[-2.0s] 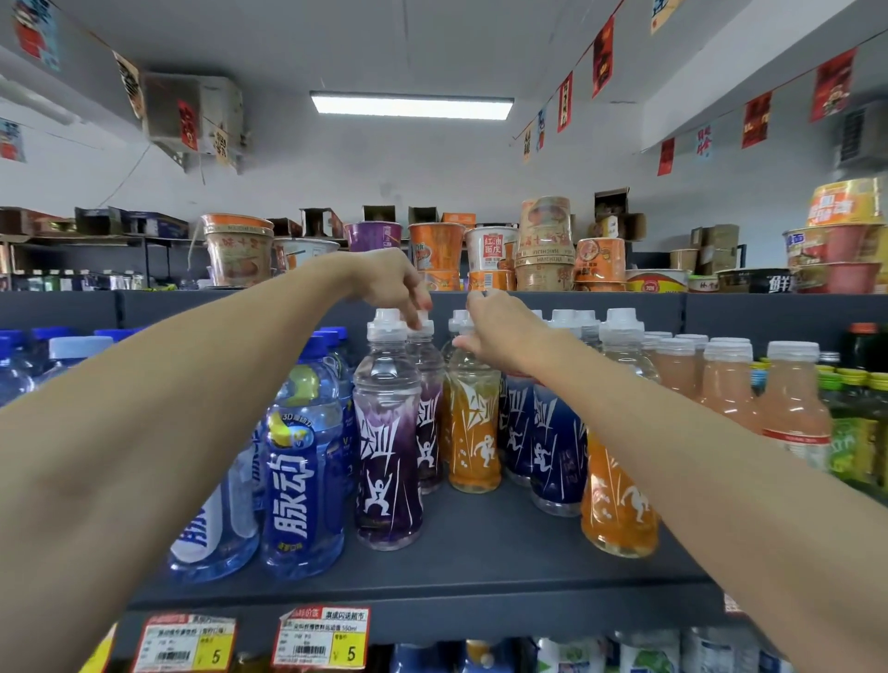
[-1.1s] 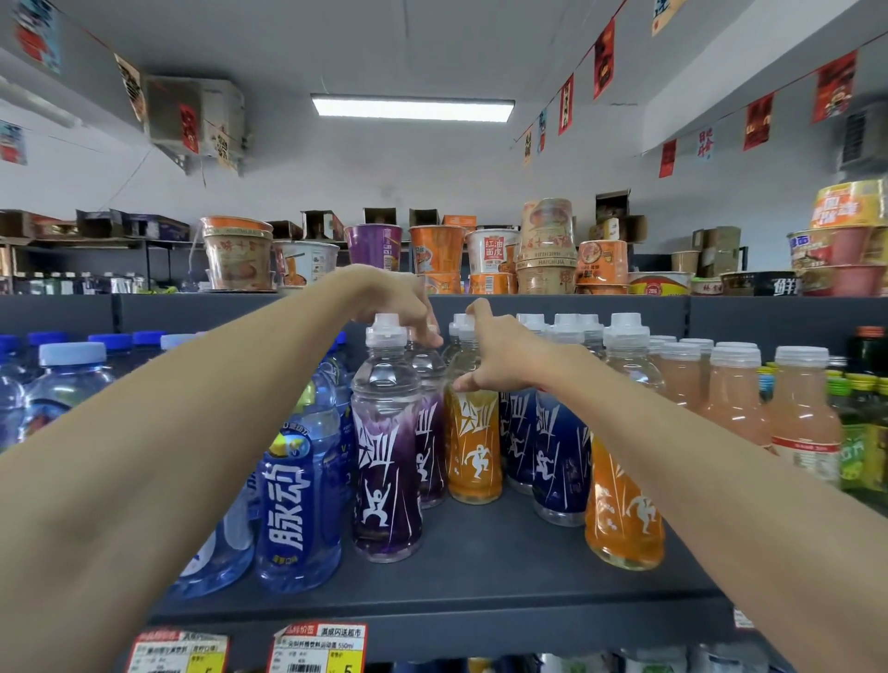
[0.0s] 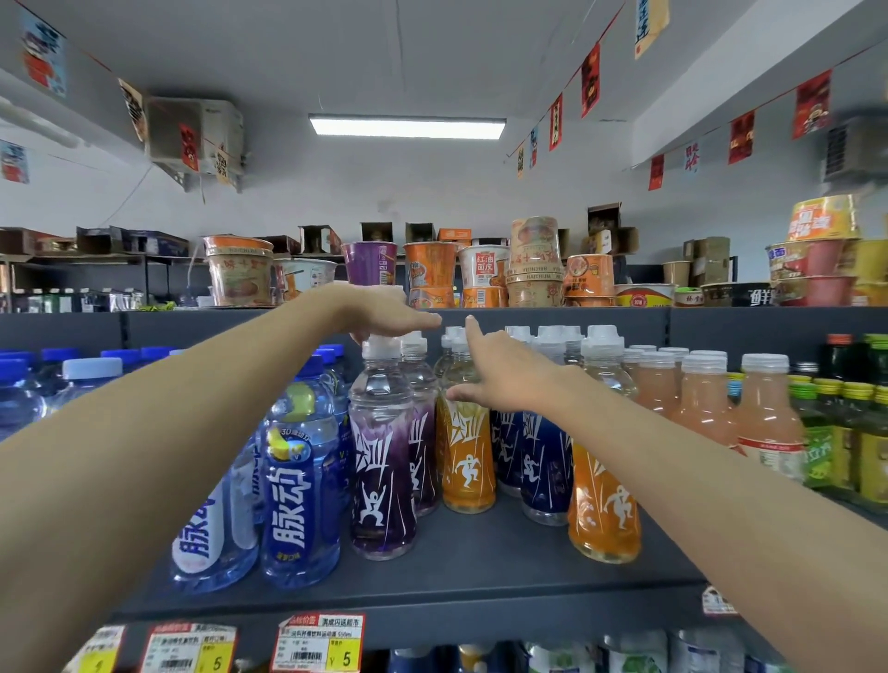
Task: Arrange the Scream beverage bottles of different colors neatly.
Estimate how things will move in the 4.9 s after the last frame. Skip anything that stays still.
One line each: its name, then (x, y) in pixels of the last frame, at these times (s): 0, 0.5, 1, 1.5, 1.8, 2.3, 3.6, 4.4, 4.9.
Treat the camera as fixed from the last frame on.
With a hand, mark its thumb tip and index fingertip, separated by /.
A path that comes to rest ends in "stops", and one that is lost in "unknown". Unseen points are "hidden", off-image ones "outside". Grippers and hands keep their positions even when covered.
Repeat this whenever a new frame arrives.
purple Scream bottle: (382, 447) (384, 452) (401, 456) (415, 475) (412, 441) (410, 443) (413, 443) (412, 449) (416, 452)
orange Scream bottle: (604, 458) (602, 461) (593, 457) (517, 465) (510, 444) (478, 445) (484, 451) (480, 457) (518, 458)
blue Scream bottle: (547, 441) (547, 441) (547, 441) (547, 441) (547, 441) (547, 441) (547, 441) (547, 441) (566, 414)
left hand: (444, 314)/(412, 324) (399, 328)/(412, 321) (418, 325)/(430, 321) (439, 352)/(403, 308) (448, 470)/(371, 405) (437, 550)/(412, 451) (431, 573)/(404, 458) (444, 581)/(389, 444) (590, 500)/(588, 428)
right hand: (444, 393)/(468, 307) (553, 369)/(555, 341) (550, 370)/(558, 327) (486, 374)/(503, 323) (484, 501)/(531, 412) (471, 537)/(489, 444) (475, 577)/(485, 465) (475, 581)/(493, 458) (614, 464)/(603, 423)

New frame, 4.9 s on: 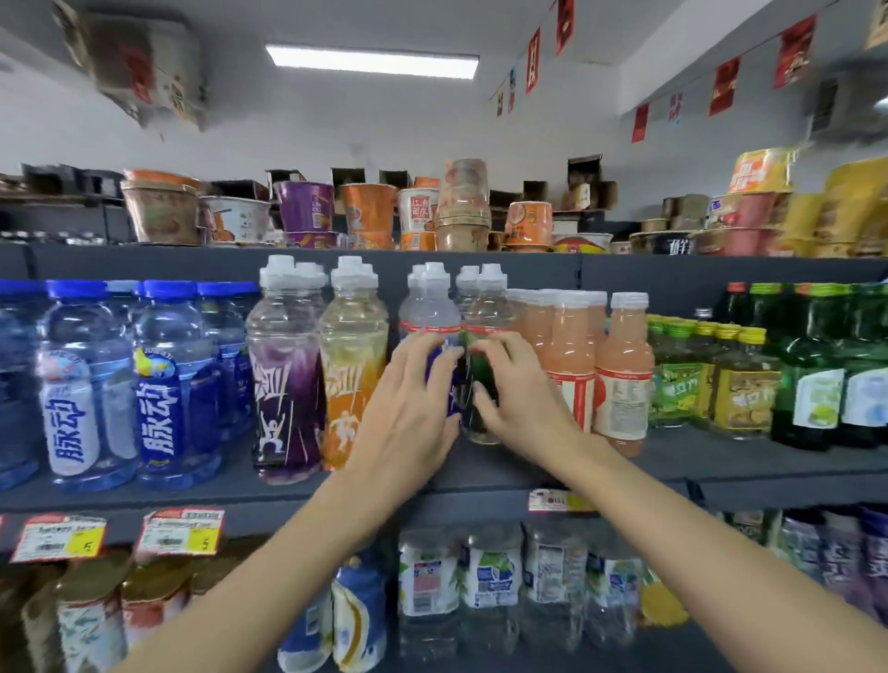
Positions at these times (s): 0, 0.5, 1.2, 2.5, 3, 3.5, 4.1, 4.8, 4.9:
blue Scream bottle: (430, 340) (439, 350) (444, 363) (440, 373) (443, 371) (444, 377) stops
green Scream bottle: (486, 354) (490, 357) (496, 362) (503, 370) (504, 369) (507, 372) stops
left hand: (444, 415)/(445, 352) (446, 392)/(441, 326) (470, 376)/(462, 287) (481, 346)/(442, 260) (481, 364)/(467, 255) (471, 372)/(469, 274) (464, 372)/(467, 271) (500, 227)/(475, 251) (504, 277)/(472, 287)
right hand: (480, 388)/(474, 352) (489, 356)/(494, 305) (485, 350)/(480, 289) (476, 332)/(488, 255) (478, 346)/(486, 259) (482, 342)/(487, 257) (488, 346)/(492, 259) (479, 226)/(476, 251) (476, 242)/(480, 265)

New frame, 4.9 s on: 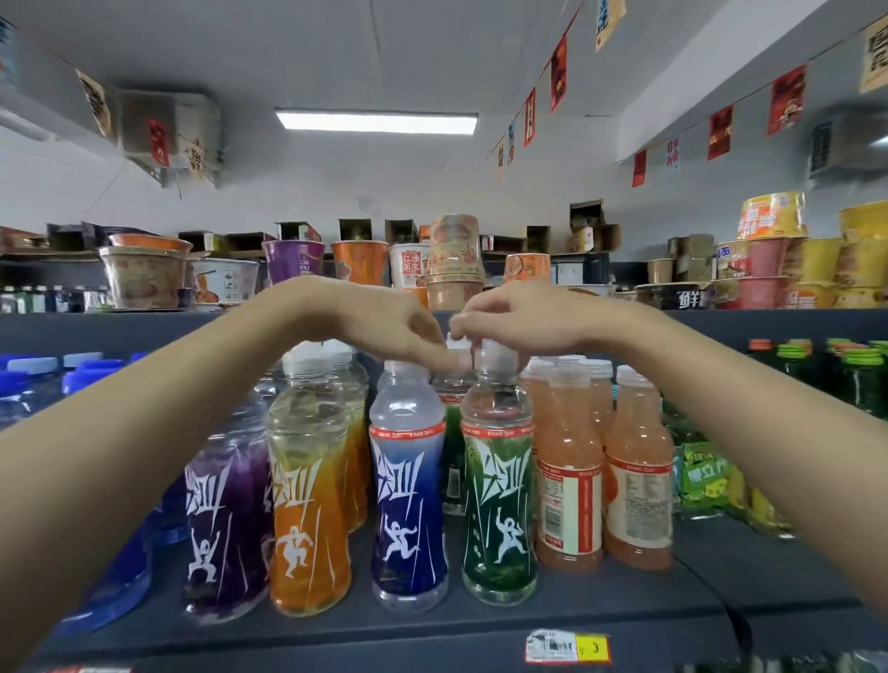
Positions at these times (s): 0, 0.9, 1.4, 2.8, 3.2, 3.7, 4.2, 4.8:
blue Scream bottle: (408, 480) (389, 474) (389, 473) (389, 473) (389, 473) (389, 473) (395, 469) (413, 486)
left hand: (481, 362)/(451, 365) (456, 340)/(437, 351) (422, 345)/(402, 337) (423, 357)/(414, 349) (423, 364)/(418, 350) (436, 300)/(414, 323) (441, 314)/(422, 361) (437, 392)/(389, 334)
right hand: (451, 317)/(459, 341) (443, 317)/(456, 333) (443, 342)/(441, 332) (456, 364)/(450, 354) (459, 367)/(447, 352) (462, 282)/(466, 311) (482, 318)/(483, 364) (479, 378)/(519, 331)

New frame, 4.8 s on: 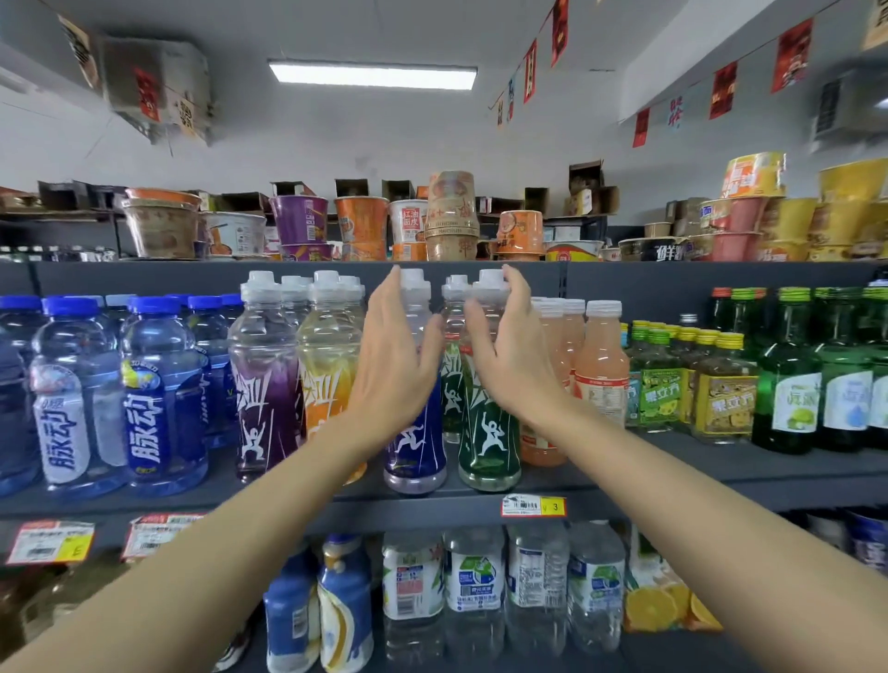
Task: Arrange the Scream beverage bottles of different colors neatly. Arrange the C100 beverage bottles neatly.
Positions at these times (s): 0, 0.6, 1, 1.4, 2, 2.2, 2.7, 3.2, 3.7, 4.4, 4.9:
green Scream bottle: (487, 389) (481, 380) (479, 378) stops
pink C100 bottle: (549, 382) (549, 382) (549, 382) (549, 382) (549, 382) (549, 382) (549, 382) (549, 383) (549, 385) (614, 389) (645, 388)
pink C100 bottle: (602, 375) (602, 375) (602, 375) (602, 375) (602, 375) (602, 375) (602, 375) (606, 381) (607, 384) (672, 388) (696, 387)
left hand: (435, 312)/(396, 267) (440, 481)/(401, 388) (442, 478)/(409, 399) (441, 474)/(409, 404) (439, 470)/(398, 394) (440, 474)/(393, 393) (442, 475)/(390, 398) (565, 450)/(550, 401) (589, 436)/(538, 369) (650, 442)/(585, 377) (673, 442)/(622, 390)
right hand: (469, 302)/(504, 268) (458, 480)/(491, 376) (458, 476)/(478, 399) (459, 481)/(475, 405) (458, 480)/(477, 400) (459, 479)/(476, 400) (477, 470)/(511, 391) (595, 427)/(605, 397) (589, 427)/(629, 368) (667, 452)/(686, 380) (699, 446)/(702, 390)

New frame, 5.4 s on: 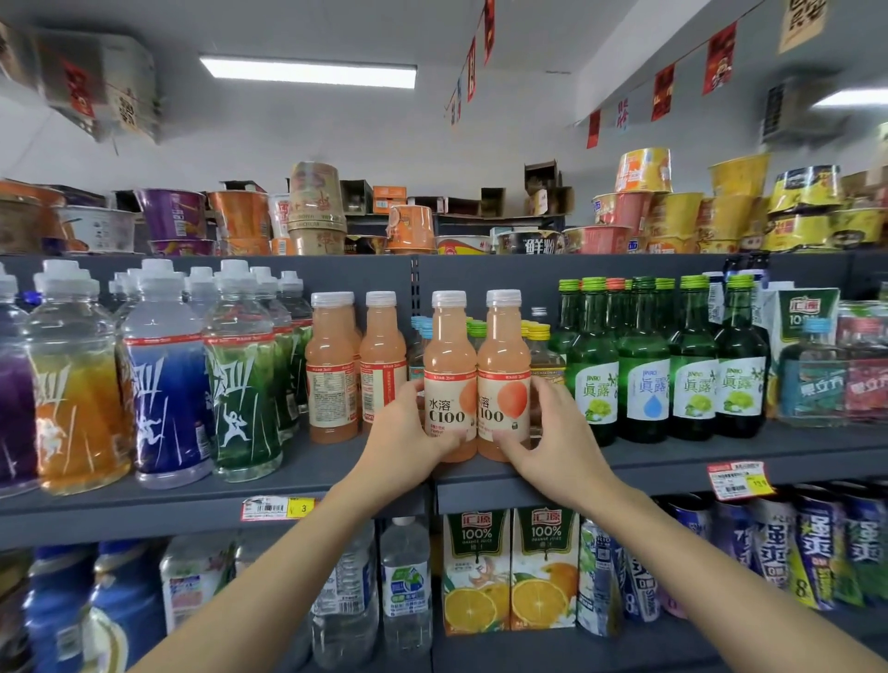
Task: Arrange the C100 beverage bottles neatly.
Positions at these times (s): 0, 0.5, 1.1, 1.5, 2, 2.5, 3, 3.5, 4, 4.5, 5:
pink C100 bottle: (450, 377) (450, 373) (445, 369) (429, 371) (359, 357) stops
pink C100 bottle: (504, 376) (501, 373) (494, 370) (491, 369) (477, 361) stops
pink C100 bottle: (333, 368) (333, 368) (333, 368) (333, 368) (330, 363) (333, 370) (333, 369) (334, 384) (338, 385) (346, 386) (358, 386)
pink C100 bottle: (383, 361) (383, 361) (383, 361) (383, 361) (383, 361) (376, 366) (378, 365) (383, 379) (387, 381) (394, 384) (403, 385)
left hand: (466, 431)/(437, 381) (454, 424)/(432, 384) (455, 420)/(422, 386) (452, 419)/(419, 378) (366, 385)/(345, 327) (352, 349)/(329, 279) (346, 357)/(330, 281) (358, 378)/(331, 271) (368, 381)/(309, 287) (374, 373)/(330, 297) (374, 383)/(337, 304)
right hand: (494, 431)/(514, 384) (494, 429)/(520, 384) (483, 421)/(515, 381) (475, 420)/(511, 385) (410, 367)/(410, 339) (365, 344)/(369, 278) (369, 321)/(372, 291) (357, 322)/(375, 278) (367, 323)/(385, 286) (377, 331)/(399, 285) (388, 335)/(409, 283)

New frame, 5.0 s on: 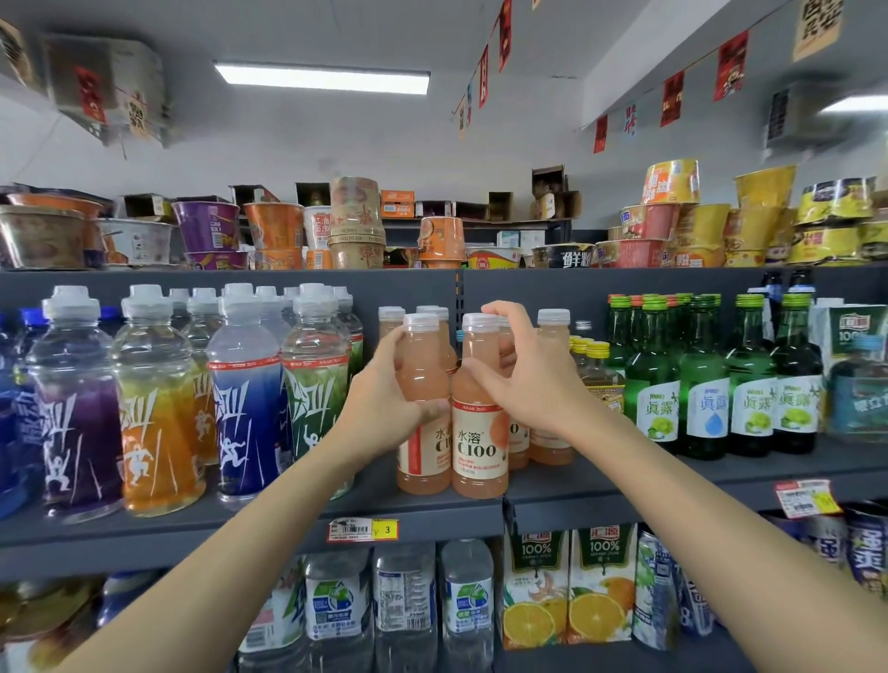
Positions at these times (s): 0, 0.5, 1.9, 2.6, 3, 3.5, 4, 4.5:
pink C100 bottle: (423, 405) (427, 405) (546, 404) stops
pink C100 bottle: (480, 407) (483, 407) (606, 400) (606, 382) stops
pink C100 bottle: (390, 327) (390, 327) (390, 327) (390, 327) (390, 327) (392, 376) stops
pink C100 bottle: (443, 341) (443, 341) (443, 341) (443, 341) (443, 341) (434, 371) stops
left hand: (449, 404)/(407, 325) (445, 406)/(419, 343) (584, 422)/(534, 332) (577, 419)/(533, 317) (452, 394)/(445, 305) (393, 378)/(406, 303) (400, 353)/(396, 310) (412, 331)/(400, 300)
right hand: (465, 357)/(484, 306) (466, 377)/(489, 304) (587, 375)/(603, 301) (583, 358)/(602, 297) (494, 354)/(499, 308) (445, 351)/(438, 299) (435, 332)/(434, 303) (436, 317)/(439, 309)

